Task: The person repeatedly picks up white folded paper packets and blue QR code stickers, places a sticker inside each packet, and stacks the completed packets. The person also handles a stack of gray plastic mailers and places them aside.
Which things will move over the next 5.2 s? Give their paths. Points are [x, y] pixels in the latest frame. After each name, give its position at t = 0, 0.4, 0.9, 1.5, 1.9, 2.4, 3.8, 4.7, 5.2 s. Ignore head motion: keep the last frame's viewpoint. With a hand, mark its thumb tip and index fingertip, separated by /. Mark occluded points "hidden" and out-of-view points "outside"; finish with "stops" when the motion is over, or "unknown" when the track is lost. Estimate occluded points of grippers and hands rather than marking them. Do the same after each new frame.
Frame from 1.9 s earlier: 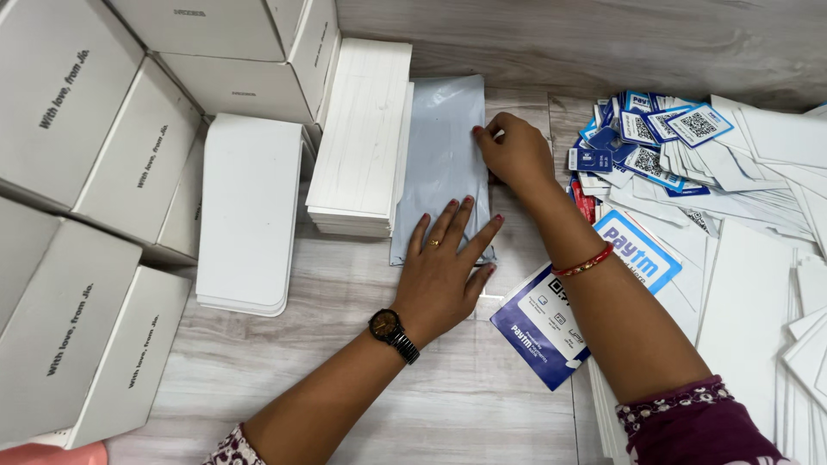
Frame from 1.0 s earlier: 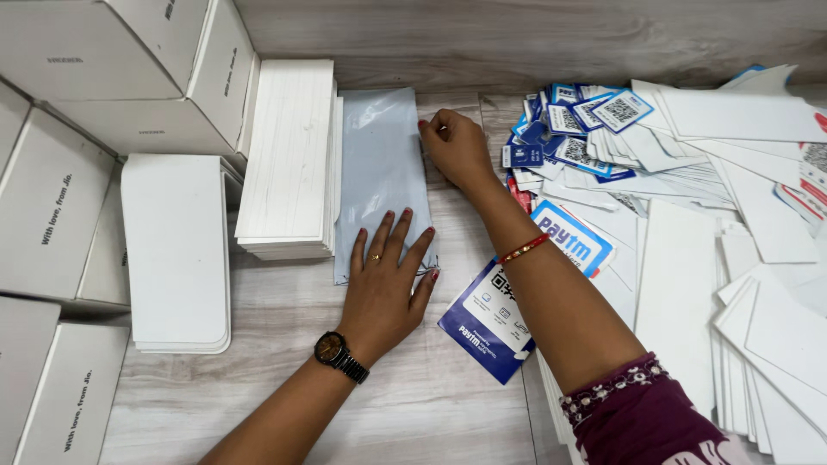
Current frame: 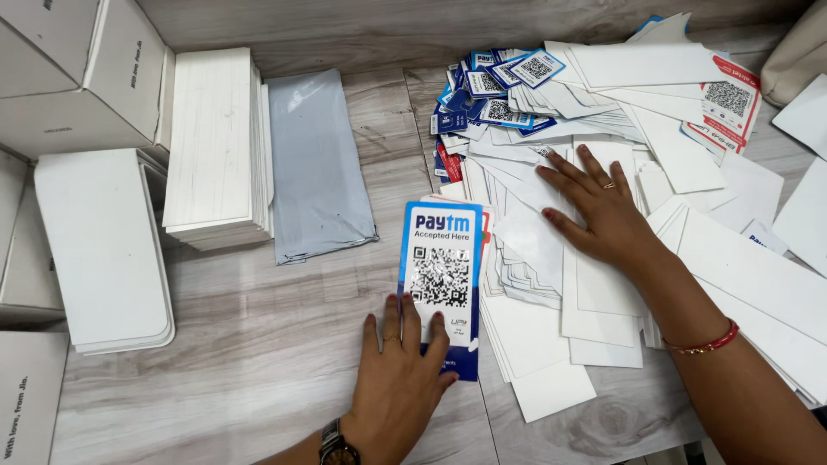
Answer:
stack of large Paytm QR stickers: [441, 287] [432, 330] [446, 339] [445, 344] [445, 346] [443, 349] [436, 343] stops
bundle of white paper packets: [749, 284] [749, 284] [749, 284] [749, 284] [746, 275] [682, 258] [459, 290] [493, 285] [427, 203]
left hand: [455, 376]/[440, 314] [479, 382]/[469, 328] [479, 386]/[488, 328] [471, 374]/[482, 350] [469, 368]/[482, 349] [475, 367]/[489, 351] [466, 299]/[446, 249] [456, 284]/[451, 260] [425, 255]/[409, 205]
right hand: [545, 215]/[541, 171] [541, 218]/[549, 172] [518, 241]/[517, 206] [552, 220]/[574, 165] [557, 205]/[598, 155] [686, 305]/[736, 251] unknown

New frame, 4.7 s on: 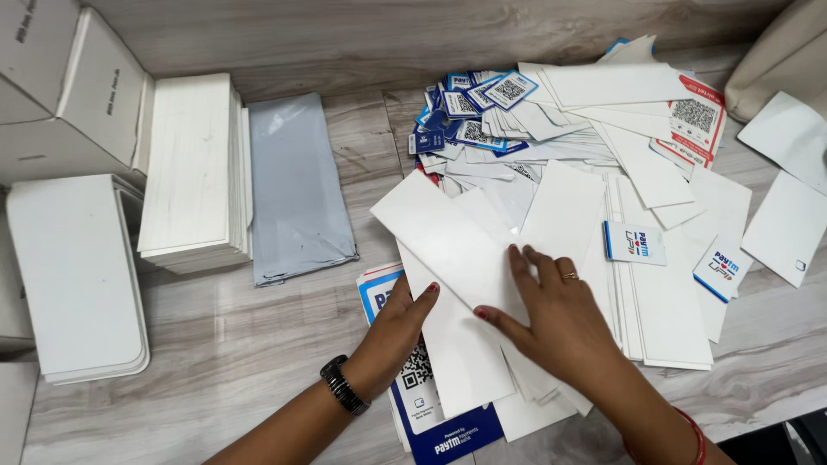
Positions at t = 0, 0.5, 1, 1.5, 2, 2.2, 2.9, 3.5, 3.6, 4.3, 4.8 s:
bundle of white paper packets: [463, 294] [402, 204] [427, 215] [388, 211] [332, 164] [238, 161] [173, 159] [174, 155] [161, 154] [169, 158] [184, 157]
left hand: [436, 293]/[432, 270] [398, 265]/[384, 216] [402, 266]/[396, 241] [374, 242]/[385, 225] [376, 232]/[391, 229] [426, 269]/[424, 274] [418, 273]/[419, 270] [425, 275]/[424, 274] [426, 273]/[426, 267] [424, 270]/[424, 254] [433, 279]/[432, 267]
right hand: [481, 315]/[519, 253] [456, 280]/[453, 240] [435, 260]/[432, 225] [430, 252]/[421, 225] [385, 178]/[370, 163] [291, 158]/[283, 155] [190, 153]/[232, 109] [173, 193]/[218, 107] [189, 235]/[202, 117] [178, 264]/[157, 169] [215, 267]/[182, 174]

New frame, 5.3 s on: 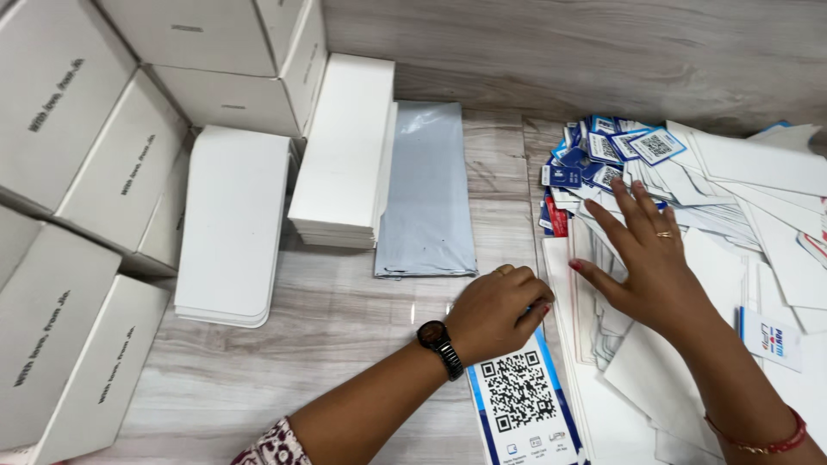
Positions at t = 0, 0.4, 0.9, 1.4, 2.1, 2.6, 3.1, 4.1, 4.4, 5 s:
bundle of white paper packets: [665, 329] [665, 329] [665, 329] [686, 340] [589, 329] [584, 323] [582, 320] [578, 328] [597, 329] [590, 324]
small Paytm UPI sticker: [770, 340] [770, 340] [770, 340] [770, 340] [770, 340] [718, 302] [574, 202] stops
small Paytm UPI sticker: hidden outside outside outside outside outside outside [674, 176] stops
left hand: [547, 309]/[545, 306] [546, 304]/[546, 300] [545, 302]/[546, 297] [552, 299]/[554, 289] [552, 308]/[563, 301] [541, 299]/[556, 294] [541, 298]/[553, 290] [540, 306]/[545, 291] stops
right hand: [570, 269]/[585, 203] [586, 260]/[591, 206] [591, 190]/[590, 158] [648, 292]/[714, 242] [631, 317]/[687, 259] [704, 323]/[724, 293] outside [648, 335]/[720, 299] [628, 333]/[671, 282] [592, 354]/[630, 301]

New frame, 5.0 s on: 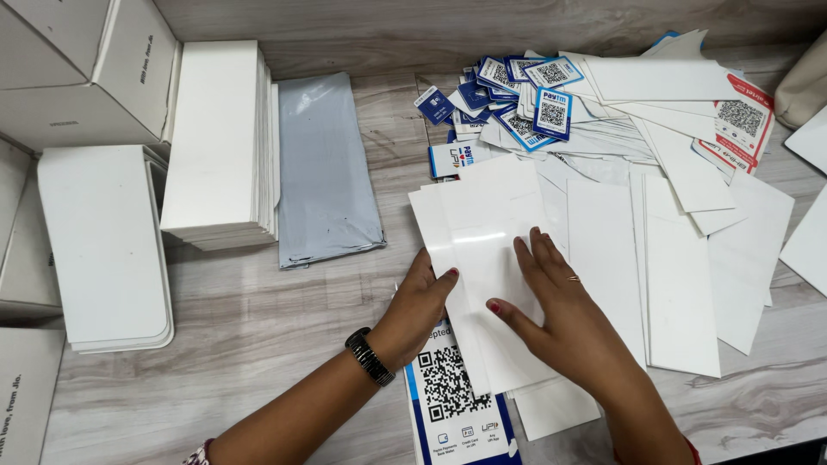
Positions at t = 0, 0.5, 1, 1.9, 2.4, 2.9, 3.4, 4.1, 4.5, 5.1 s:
bundle of white paper packets: [488, 274] [487, 277] [488, 280] [475, 180] [464, 193] [486, 223] [437, 168] [245, 161] [167, 136] [184, 123]
left hand: [455, 270]/[459, 252] [456, 271]/[459, 251] [456, 271]/[456, 250] [411, 235]/[407, 186] [419, 246]/[416, 217] [437, 253]/[426, 220] [416, 229]/[405, 206] [227, 180]/[164, 145] [258, 227]/[185, 168] [262, 227]/[206, 160]
right hand: [502, 301]/[534, 242] [542, 283]/[587, 236] [535, 268]/[558, 229] [511, 213]/[514, 185] [477, 232]/[469, 218] [473, 245]/[466, 222] [460, 227]/[456, 199] [317, 158]/[308, 157] [229, 144]/[242, 143] [247, 121]/[249, 78]

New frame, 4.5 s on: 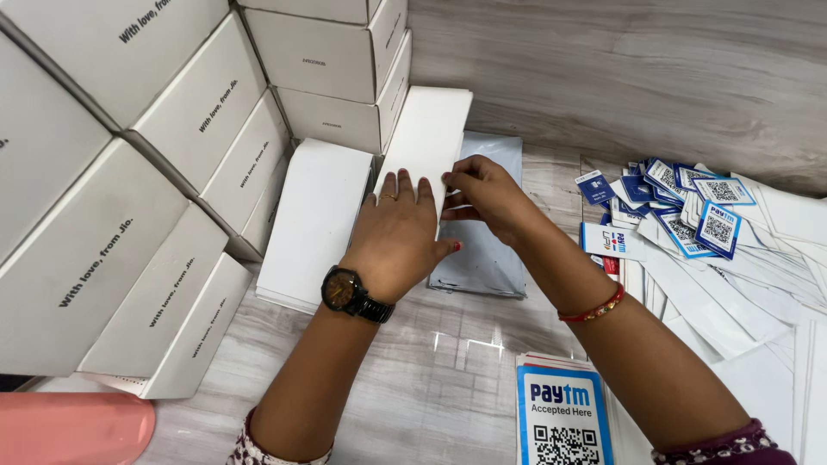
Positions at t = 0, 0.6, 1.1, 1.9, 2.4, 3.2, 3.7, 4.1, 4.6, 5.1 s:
stack of large Paytm QR stickers: [566, 446] [566, 446] [566, 446] [566, 446] [566, 446] [566, 446] outside [547, 447] [556, 452] [556, 452]
left hand: [452, 244]/[416, 183] [445, 245]/[427, 181] [456, 239]/[432, 187] [481, 215]/[453, 212] [463, 213]/[455, 213] [461, 220]/[454, 224] [612, 452]/[642, 405] [589, 390]/[599, 334] [590, 379]/[599, 330] [625, 337]/[600, 287]
right hand: [447, 174]/[449, 176] [457, 160]/[468, 130] [454, 154]/[464, 126] [457, 155]/[467, 128] [452, 165]/[466, 135] [673, 286]/[676, 253] [692, 365]/[747, 327] [640, 406]/[668, 341] [669, 393]/[661, 372] [652, 404]/[656, 366]

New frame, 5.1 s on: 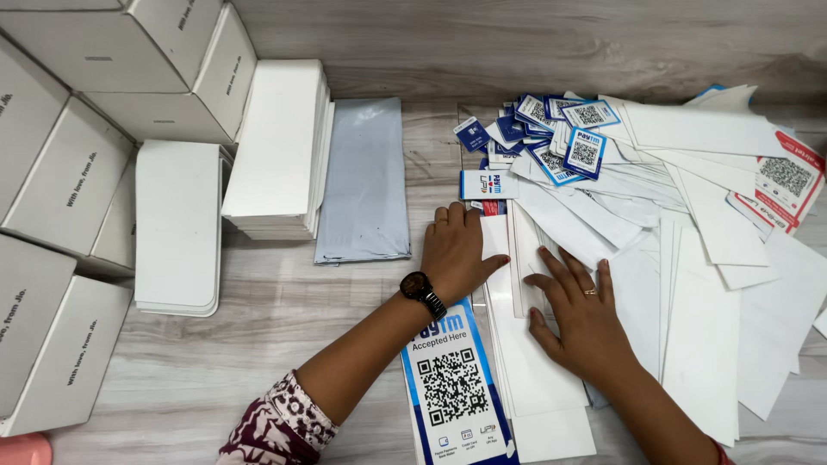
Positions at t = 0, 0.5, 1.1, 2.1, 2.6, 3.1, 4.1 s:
bundle of white paper packets: [523, 342] [525, 329] [509, 241] [500, 197] [500, 221] [507, 234] [629, 199]
left hand: [504, 260]/[475, 218] [515, 252]/[474, 209] [462, 155]/[427, 140] [478, 216]/[474, 204] [489, 229]/[484, 219] [486, 239]/[477, 212] [528, 242]/[533, 185]
right hand: [532, 314]/[530, 280] [540, 306]/[533, 274] [578, 284]/[590, 260] [525, 269]/[527, 239] [524, 265]/[541, 220] [536, 262]/[565, 223] [584, 275]/[597, 248]

